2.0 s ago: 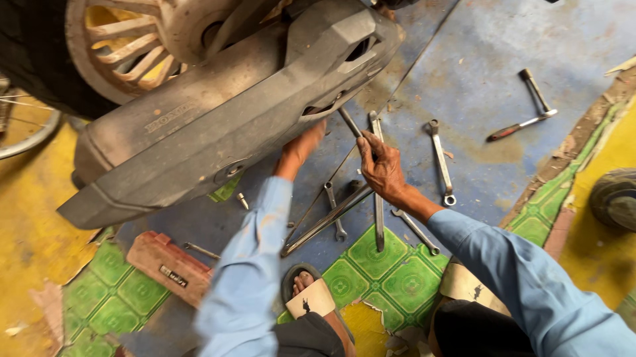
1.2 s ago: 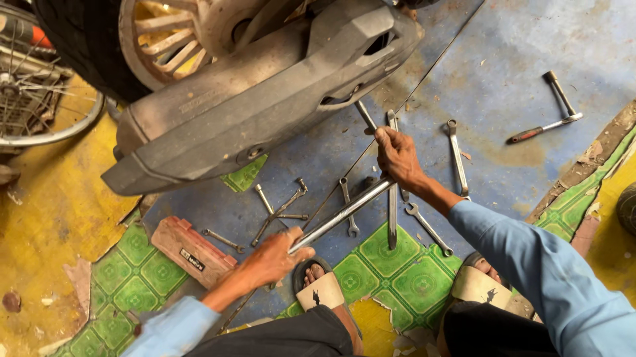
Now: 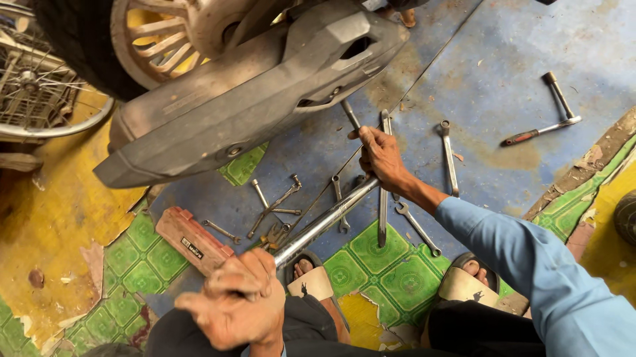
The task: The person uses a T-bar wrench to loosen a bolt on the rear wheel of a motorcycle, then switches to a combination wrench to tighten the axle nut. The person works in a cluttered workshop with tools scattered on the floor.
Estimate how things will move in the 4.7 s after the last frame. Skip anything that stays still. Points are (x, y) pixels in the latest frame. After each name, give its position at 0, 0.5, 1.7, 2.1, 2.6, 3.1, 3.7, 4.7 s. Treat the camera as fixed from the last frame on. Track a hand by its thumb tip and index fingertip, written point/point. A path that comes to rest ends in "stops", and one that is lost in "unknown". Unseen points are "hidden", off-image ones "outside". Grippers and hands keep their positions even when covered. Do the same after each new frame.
long chrome socket bar with dark extension: (343, 207) (365, 197) (405, 182) (408, 177) (383, 193) (341, 217) (290, 246) (295, 247)
left hand: (187, 313)/(250, 291) (354, 302)/(344, 284) (542, 231)/(523, 223) (600, 204)/(573, 211) (507, 257)/(467, 266) (329, 276)/(306, 275) (227, 263)/(222, 276) (273, 272)/(264, 281)
right hand: (363, 127)/(351, 141) (364, 128)/(350, 143) (369, 134)/(352, 147) (365, 135)/(349, 147) (364, 135)/(351, 146) (359, 148)/(347, 160) (322, 178)/(317, 183) (303, 181)/(303, 181)

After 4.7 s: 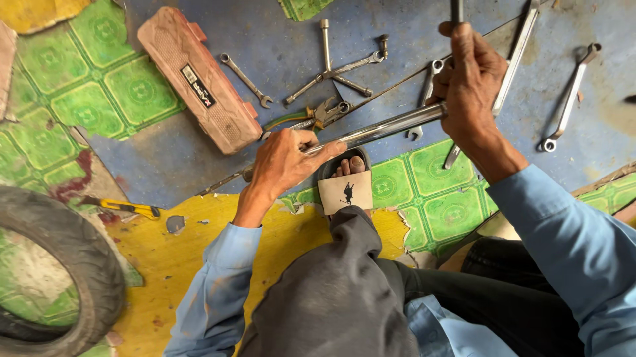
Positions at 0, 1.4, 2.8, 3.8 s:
long chrome socket bar with dark extension: (388, 127) (389, 123) (366, 128) (353, 140)
left hand: (343, 150)/(311, 159) (356, 143)/(324, 154) (300, 161)/(290, 118) (272, 181)/(267, 170)
right hand: (464, 29)/(440, 35) (480, 12)/(456, 20) (483, 4)/(446, 16) (474, 24)/(445, 24)

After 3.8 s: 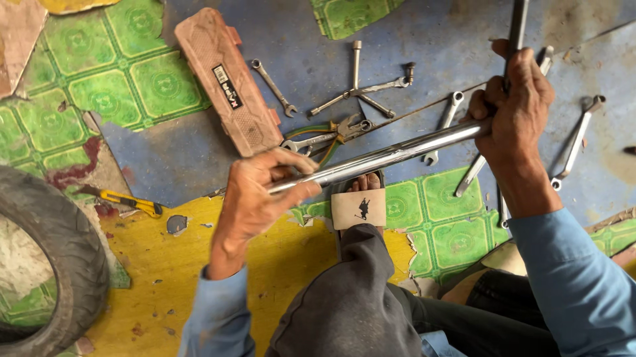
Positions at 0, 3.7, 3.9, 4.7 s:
long chrome socket bar with dark extension: (397, 153) (470, 147) (457, 152) (470, 166)
right hand: (529, 54)/(494, 53) (516, 35)/(492, 82) (509, 36)/(486, 80) (486, 45)/(461, 88)

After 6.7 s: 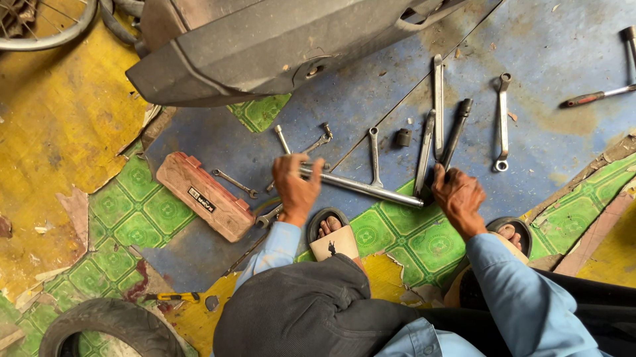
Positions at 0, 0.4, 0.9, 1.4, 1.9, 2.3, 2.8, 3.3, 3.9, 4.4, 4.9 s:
left hand: (324, 163)/(308, 165) (298, 189)/(295, 171) (331, 163)/(324, 136) outside outside outside outside outside outside outside outside
right hand: (438, 166)/(447, 181) (428, 150)/(414, 142) (339, 168)/(338, 143) (395, 135)/(426, 103) (402, 137)/(431, 105) stops

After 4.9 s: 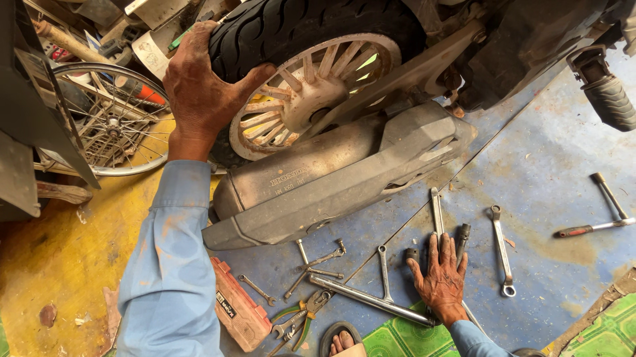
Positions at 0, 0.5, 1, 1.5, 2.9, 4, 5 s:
left hand: (275, 73)/(222, 27) (268, 73)/(218, 28) (213, 83)/(211, 67) (250, 250)/(252, 247) outside (297, 191)/(263, 155) (296, 187)/(268, 170)
right hand: (411, 261)/(435, 235) (411, 262)/(436, 235) (412, 262)/(436, 236) (413, 261)/(437, 236) (410, 263)/(435, 235) (411, 243)/(432, 223) (420, 244)/(441, 223)

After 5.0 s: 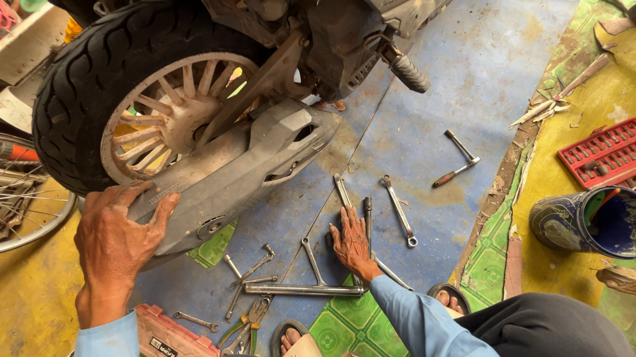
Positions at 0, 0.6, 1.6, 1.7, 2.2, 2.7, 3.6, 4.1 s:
left hand: (178, 198)/(147, 189) (178, 197)/(148, 186) (178, 196)/(146, 186) (178, 197)/(147, 187) (175, 196)/(146, 186) (176, 198)/(146, 187) (174, 196)/(144, 189) (137, 219)/(108, 214)

